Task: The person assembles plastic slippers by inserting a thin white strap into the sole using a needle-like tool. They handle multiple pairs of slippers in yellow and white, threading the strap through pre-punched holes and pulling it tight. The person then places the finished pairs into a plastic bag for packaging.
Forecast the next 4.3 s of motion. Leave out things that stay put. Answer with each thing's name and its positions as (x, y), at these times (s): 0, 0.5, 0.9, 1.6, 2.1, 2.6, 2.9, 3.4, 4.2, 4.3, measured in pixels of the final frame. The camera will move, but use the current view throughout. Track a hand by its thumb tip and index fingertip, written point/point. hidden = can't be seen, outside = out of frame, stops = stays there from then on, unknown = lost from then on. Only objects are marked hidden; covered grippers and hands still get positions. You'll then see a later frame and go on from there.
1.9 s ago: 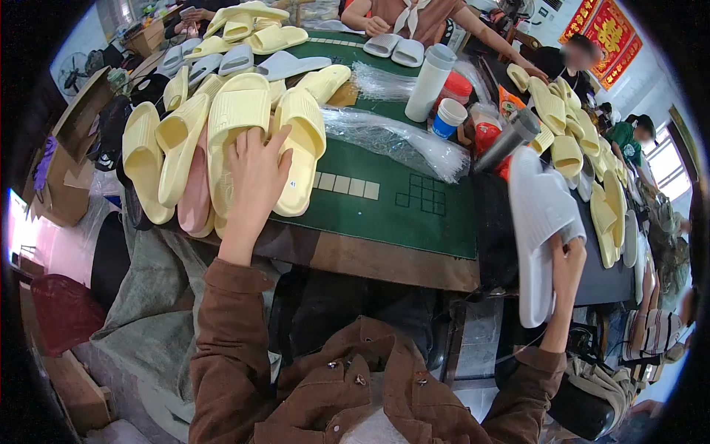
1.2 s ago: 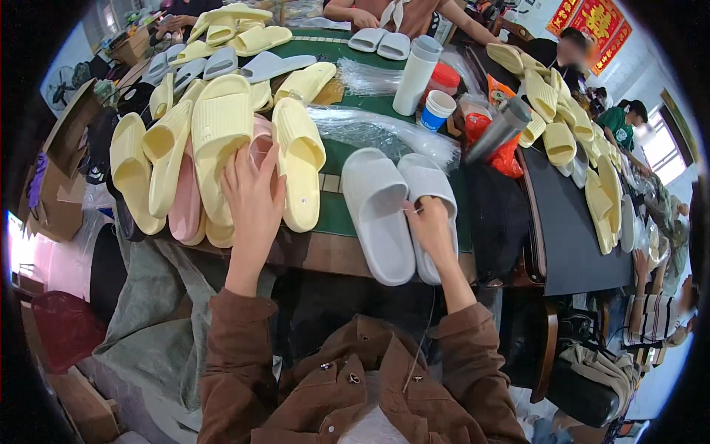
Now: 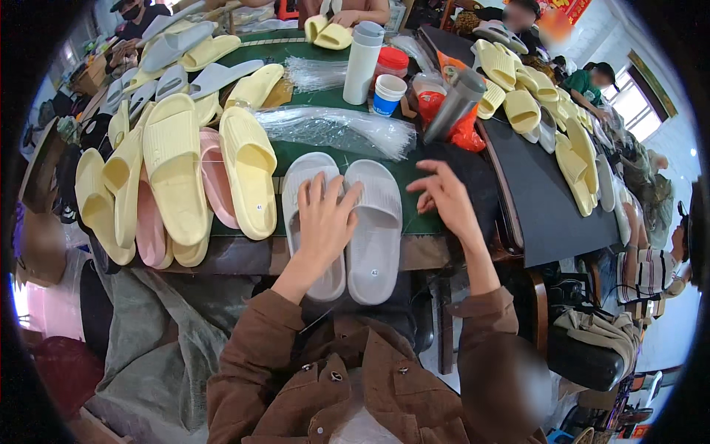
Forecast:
right hand: (429, 181)/(418, 168) (518, 20)/(501, 2) (420, 144)/(413, 139) (437, 91)/(430, 83) (413, 159)/(415, 155) (407, 158)/(405, 157) (403, 153)/(403, 152) (413, 152)/(411, 152) (409, 153)/(403, 149) (409, 155)/(404, 150)

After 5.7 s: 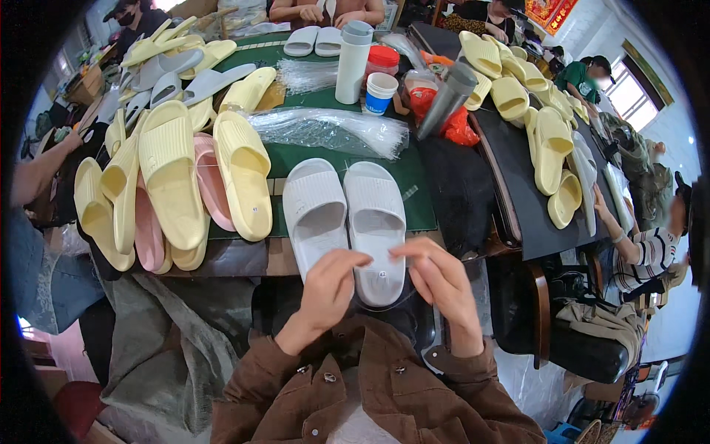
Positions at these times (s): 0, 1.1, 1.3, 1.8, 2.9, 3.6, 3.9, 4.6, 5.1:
thin white plastic tie: (379, 260) (349, 332) (340, 312) (356, 301) hidden hidden hidden (347, 167) (348, 158)
left hand: (347, 271)/(364, 260) (321, 288)/(328, 263) (324, 268)/(326, 244) (341, 220)/(327, 194) (365, 256)/(330, 202) (358, 229)/(333, 199) (359, 227)/(336, 204) stops
right hand: (420, 261)/(393, 255) (403, 240)/(393, 227) (407, 240)/(404, 230) (396, 242)/(404, 238) (362, 214)/(360, 221) (361, 213)/(360, 224) (365, 228)/(364, 222) (346, 166)/(356, 165) (354, 140)/(354, 140)

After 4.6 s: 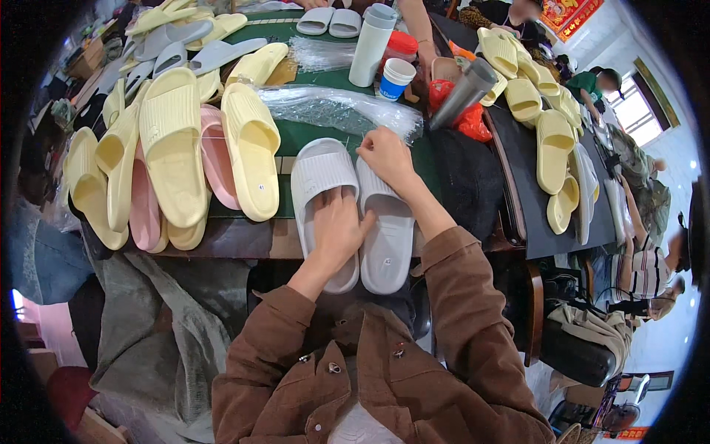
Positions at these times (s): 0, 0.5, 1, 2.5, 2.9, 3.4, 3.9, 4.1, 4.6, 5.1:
thin white plastic tie: (359, 150) (362, 141) (344, 144) (352, 135) (353, 135) (353, 135) (351, 134) (351, 134) (352, 134) (357, 138)
left hand: (369, 212)/(348, 194) (369, 209)/(347, 191) (369, 213)/(348, 195) (345, 138)/(345, 137) (347, 138)/(346, 139) stops
right hand: (357, 149)/(367, 149) (368, 124)/(368, 124) (346, 137)/(347, 137) (375, 130)/(367, 119) (367, 133)/(361, 131) (362, 138)/(357, 132) (358, 138)/(351, 134) (358, 137)/(350, 136) (362, 135)/(351, 127) (367, 131)/(353, 127)

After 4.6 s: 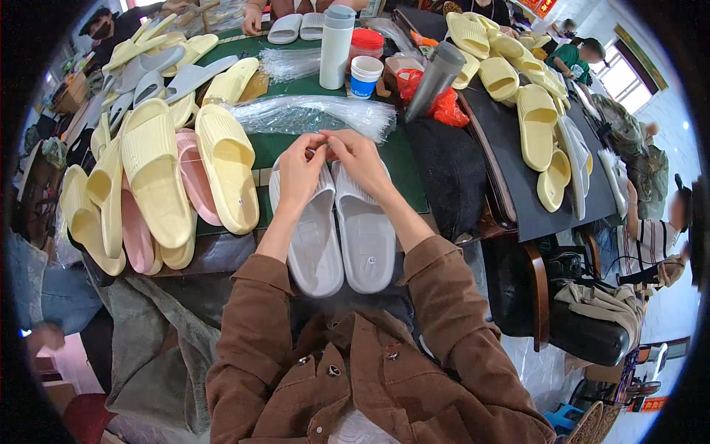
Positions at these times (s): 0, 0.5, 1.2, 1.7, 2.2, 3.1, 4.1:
yellow slipper (left foot): (537, 125) (537, 125) (537, 125) (537, 125) (537, 125) (537, 125) (534, 151)
left hand: (323, 146)/(324, 140) (323, 146)/(324, 143) (323, 145)/(319, 128) (314, 147)/(310, 128) (320, 151)/(319, 137) (317, 151)/(323, 139) (321, 150)/(326, 140)
right hand: (333, 138)/(322, 132) (336, 133)/(323, 131) (355, 120)/(340, 128) (379, 118)/(364, 123) (383, 121)/(368, 121) (578, 192)/(571, 184) (541, 175)/(543, 183)

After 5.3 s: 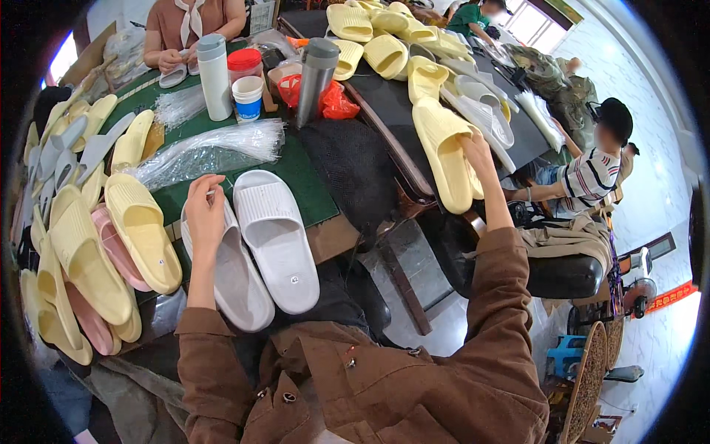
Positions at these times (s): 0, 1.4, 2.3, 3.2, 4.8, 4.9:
light gray slipper (left foot): (231, 262) (231, 262) (230, 256) (227, 252) (34, 290) (33, 292)
light gray slipper (right foot): (275, 239) (275, 239) (281, 236) (283, 232) (53, 246) (52, 248)
yellow slipper (left foot): (445, 153) (427, 168) (436, 167) (370, 224) (222, 237) (222, 238)
yellow slipper (right foot): (472, 161) (454, 145) (453, 135) (378, 159) (260, 211) (260, 212)
left hand: (217, 189)/(221, 177) (260, 268)/(254, 239) (277, 251)/(257, 228) (275, 251)/(257, 232) (32, 254)/(26, 234) (31, 256)/(25, 236)
right hand: (461, 134)/(466, 126) (447, 151)/(456, 142) (452, 151)/(456, 140) (396, 191)/(385, 172) (241, 205)/(246, 211) (240, 205)/(245, 211)

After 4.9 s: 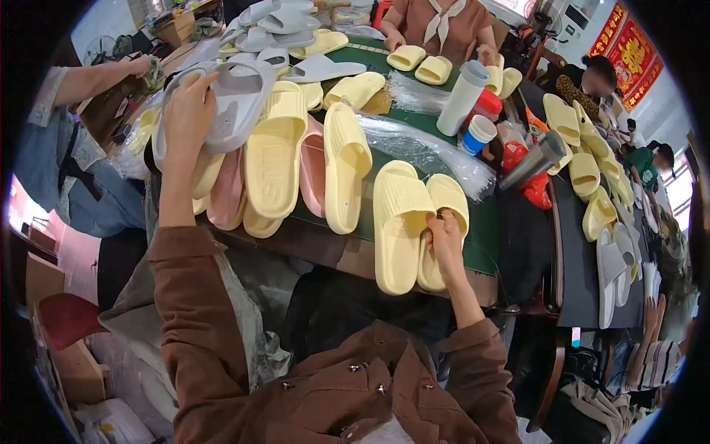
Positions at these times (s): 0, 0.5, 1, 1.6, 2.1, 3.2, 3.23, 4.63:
yellow slipper (left foot): (399, 225) (392, 218) (394, 216) (392, 233) (395, 239) stops
yellow slipper (right foot): (444, 230) (438, 225) (442, 226) (440, 243) (444, 251) stops
thin white plastic tie: hidden hidden hidden hidden hidden (471, 198) (473, 197) (401, 281)
left hand: (207, 90)/(212, 71) (311, 131)/(319, 109) (426, 224)/(444, 197) (420, 240)/(440, 215) (420, 246)/(440, 218) (423, 251)/(444, 226) (423, 251)/(444, 226) (394, 224)/(410, 216)
right hand: (431, 212)/(430, 220) (429, 219)/(428, 205) (496, 183)/(490, 159) (496, 192)/(492, 182) (483, 201)/(480, 198) (478, 195)/(476, 194) (478, 195)/(476, 194) (427, 318)/(419, 319)

